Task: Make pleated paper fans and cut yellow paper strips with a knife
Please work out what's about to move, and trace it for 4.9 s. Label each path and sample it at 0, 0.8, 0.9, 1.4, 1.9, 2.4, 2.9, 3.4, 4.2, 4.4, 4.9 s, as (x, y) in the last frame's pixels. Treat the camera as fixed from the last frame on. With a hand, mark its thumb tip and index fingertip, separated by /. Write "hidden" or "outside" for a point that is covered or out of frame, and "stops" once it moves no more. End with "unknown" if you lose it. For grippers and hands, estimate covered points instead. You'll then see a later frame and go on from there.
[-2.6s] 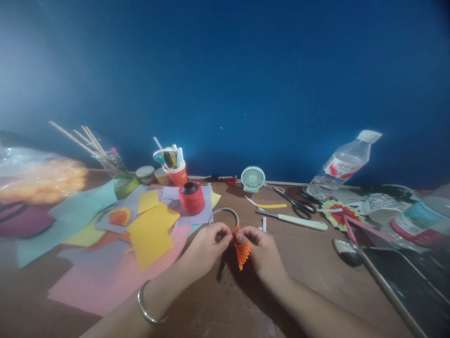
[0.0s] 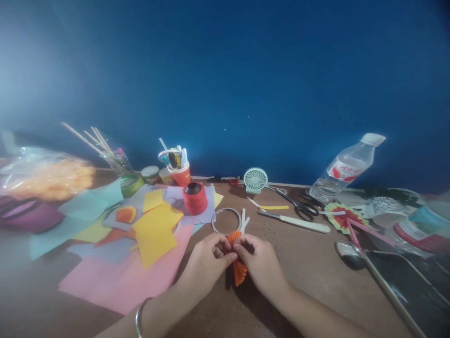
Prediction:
orange pleated paper fan: (238, 255) (238, 255) (238, 256) (236, 260) (235, 256) (238, 254) (237, 252) (237, 252) (235, 249) (233, 251) (230, 250)
left hand: (233, 254)/(230, 252) (233, 251)/(234, 254) (232, 250)/(233, 256) (229, 247)/(230, 253) (228, 250)/(229, 255) (227, 250)/(235, 251) (228, 250)/(229, 255) (233, 247)/(230, 252) (231, 246)/(228, 250) (231, 246)/(228, 249) (225, 244)/(225, 246)
right hand: (237, 246)/(234, 254) (234, 246)/(233, 250) (233, 246)/(232, 248) (232, 248)/(231, 243) (236, 251)/(233, 254) (239, 252)/(235, 257) (238, 254)/(233, 258) (238, 248)/(232, 252) (244, 242)/(240, 250) (239, 249)/(238, 252) (238, 250)/(238, 246)

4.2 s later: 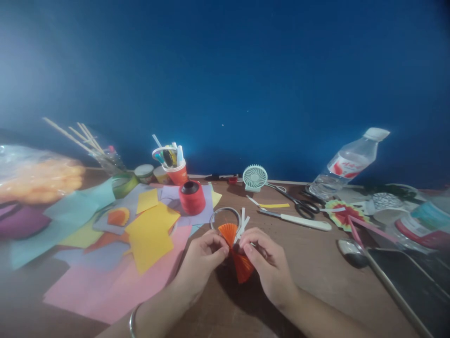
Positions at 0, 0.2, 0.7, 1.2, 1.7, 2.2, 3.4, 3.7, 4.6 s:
orange pleated paper fan: (235, 252) (232, 253) (229, 252) (231, 249) (231, 244) (231, 243) (228, 241) stops
right hand: (244, 245)/(241, 253) (239, 252)/(238, 255) (238, 252)/(238, 248) (233, 258)/(237, 257) (237, 251)/(235, 251) (235, 250)/(233, 250) (238, 251)/(233, 255) (236, 250)/(234, 255) (233, 242)/(234, 253)

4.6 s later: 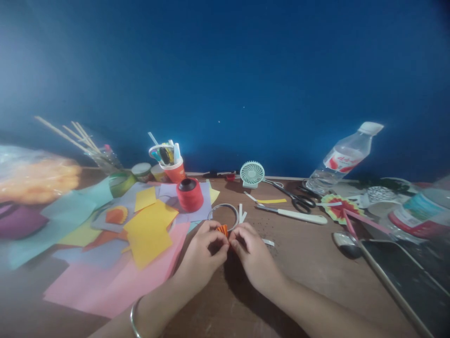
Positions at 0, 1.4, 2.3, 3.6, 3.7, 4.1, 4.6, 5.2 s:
orange pleated paper fan: (225, 234) (226, 235) (228, 238) (224, 230) (226, 233) (230, 245) stops
left hand: (224, 245)/(226, 251) (222, 242)/(225, 245) (221, 239)/(223, 243) (220, 237)/(224, 241) (220, 236)/(224, 239) (221, 241)/(227, 244) (219, 243)/(224, 247) (215, 243)/(220, 249)
right hand: (231, 237)/(232, 247) (237, 244)/(237, 245) (233, 244)/(234, 241) (233, 240)/(234, 246) (235, 239)/(235, 244) (236, 244)/(237, 251) (242, 243)/(241, 249) (244, 240)/(246, 248)

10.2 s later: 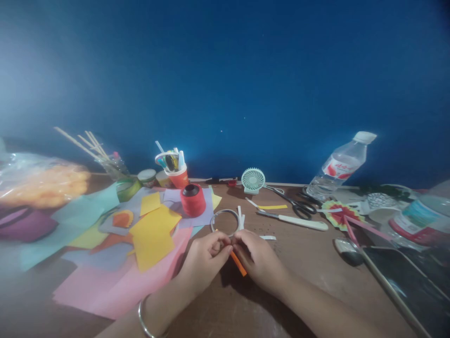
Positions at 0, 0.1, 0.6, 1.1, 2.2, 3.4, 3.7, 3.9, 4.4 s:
orange pleated paper fan: (236, 258) (235, 257) (230, 245) (231, 247) (232, 257) (230, 258) stops
left hand: (228, 247)/(228, 250) (228, 247)/(228, 249) (223, 235)/(223, 240) (224, 243)/(227, 248) (218, 249)/(221, 251) (224, 247)/(229, 251) (228, 252)/(235, 255) (221, 241)/(229, 243) (228, 245)/(231, 248)
right hand: (235, 245)/(235, 253) (235, 245)/(234, 252) (258, 219)/(259, 212) (232, 240)/(227, 243) (234, 245)/(226, 245) (233, 243)/(232, 249) (233, 241)/(232, 248) (230, 242)/(232, 253) (231, 243)/(231, 253)

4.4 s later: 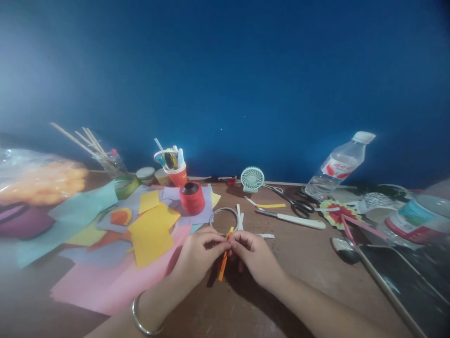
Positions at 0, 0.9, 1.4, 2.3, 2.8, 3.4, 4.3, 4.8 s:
left hand: (227, 243)/(230, 246) (229, 246)/(228, 251) (230, 240)/(226, 246) (227, 243)/(224, 247) (227, 241)/(225, 247) (227, 243)/(227, 248) (222, 235)/(222, 244) (218, 236)/(217, 245)
right hand: (230, 241)/(230, 250) (231, 238)/(228, 238) (233, 239)/(232, 234) (232, 243)/(232, 237) (233, 240)/(233, 232) (235, 245)/(231, 237) (250, 250)/(242, 246) (249, 250)/(243, 254)

